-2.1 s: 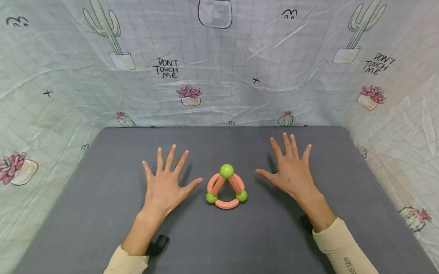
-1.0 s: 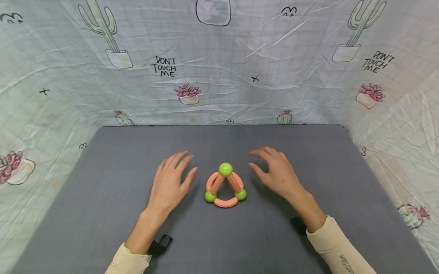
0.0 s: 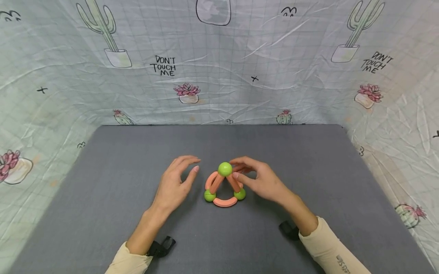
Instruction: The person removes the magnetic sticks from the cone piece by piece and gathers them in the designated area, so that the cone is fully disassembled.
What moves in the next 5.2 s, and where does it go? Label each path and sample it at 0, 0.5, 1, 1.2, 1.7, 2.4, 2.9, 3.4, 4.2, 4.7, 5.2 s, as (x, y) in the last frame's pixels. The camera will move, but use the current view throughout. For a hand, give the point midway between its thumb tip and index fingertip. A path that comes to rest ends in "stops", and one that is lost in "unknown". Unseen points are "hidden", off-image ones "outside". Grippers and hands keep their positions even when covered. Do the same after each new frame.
green magnetic ball: (225, 169) (225, 169) (225, 169) (225, 169) (225, 168) (225, 167) (225, 167) (225, 167) (225, 166) (224, 165) (216, 161)
left hand: (198, 166) (205, 165) (212, 165) (215, 165) (223, 167) (225, 169) (226, 169) (226, 168) (227, 168) (226, 168) (217, 162)

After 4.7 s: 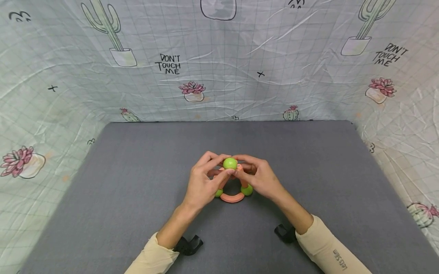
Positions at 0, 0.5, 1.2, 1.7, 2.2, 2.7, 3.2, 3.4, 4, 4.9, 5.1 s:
green magnetic ball: (230, 164) (222, 160) (208, 156) (200, 155) (195, 157) (191, 158) (185, 157) (180, 156) (171, 154) (160, 155) (160, 155)
left hand: (232, 166) (223, 160) (209, 156) (201, 155) (196, 156) (192, 157) (184, 155) (180, 154) (169, 152) (157, 153) (157, 154)

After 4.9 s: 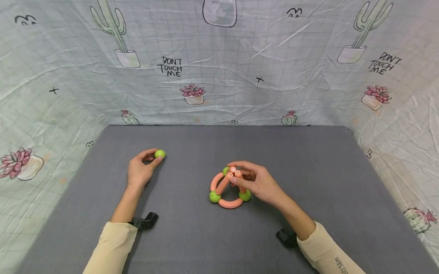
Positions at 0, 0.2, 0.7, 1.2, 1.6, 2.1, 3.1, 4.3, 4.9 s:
straight salmon magnetic stick: (223, 183) (223, 183) (223, 183) (223, 183) (223, 183) (223, 183) (222, 183) (220, 183) (211, 185)
left hand: (157, 154) (157, 155) (156, 155) (155, 155) (171, 158) (195, 168) (220, 185) (221, 185) (214, 187)

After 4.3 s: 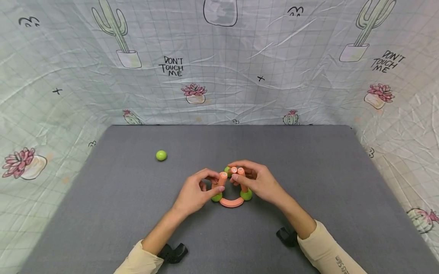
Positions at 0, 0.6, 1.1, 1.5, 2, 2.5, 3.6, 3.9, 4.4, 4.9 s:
straight salmon magnetic stick: (222, 183) (213, 184) (208, 187) (201, 189) (196, 193) (196, 195) (186, 197) stops
left hand: (222, 185) (215, 186) (209, 190) (203, 191) (197, 196) (196, 197) (213, 176) (221, 173) (226, 168) (230, 168)

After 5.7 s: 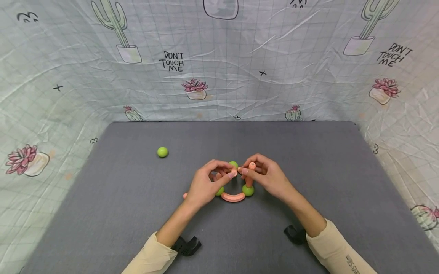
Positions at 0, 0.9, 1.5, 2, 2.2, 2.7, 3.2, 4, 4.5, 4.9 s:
straight salmon magnetic stick: (250, 175) (253, 176) (254, 176) (254, 176) (256, 176) (261, 179) (266, 180) (268, 187) (267, 191) (268, 191)
straight salmon magnetic stick: (234, 172) (234, 180) stops
left hand: (232, 172) (234, 186) stops
right hand: (242, 170) (246, 172) (247, 173) (250, 173) (252, 174) (261, 176) (266, 179) (270, 188) stops

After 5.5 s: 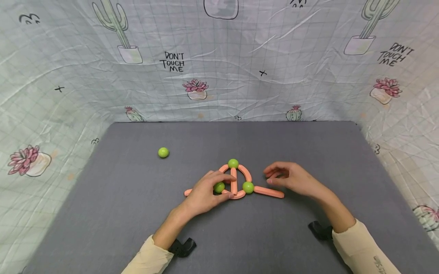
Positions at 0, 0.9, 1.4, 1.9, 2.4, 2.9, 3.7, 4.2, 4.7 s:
right hand: (265, 179) (248, 169) (235, 166) (232, 167) stops

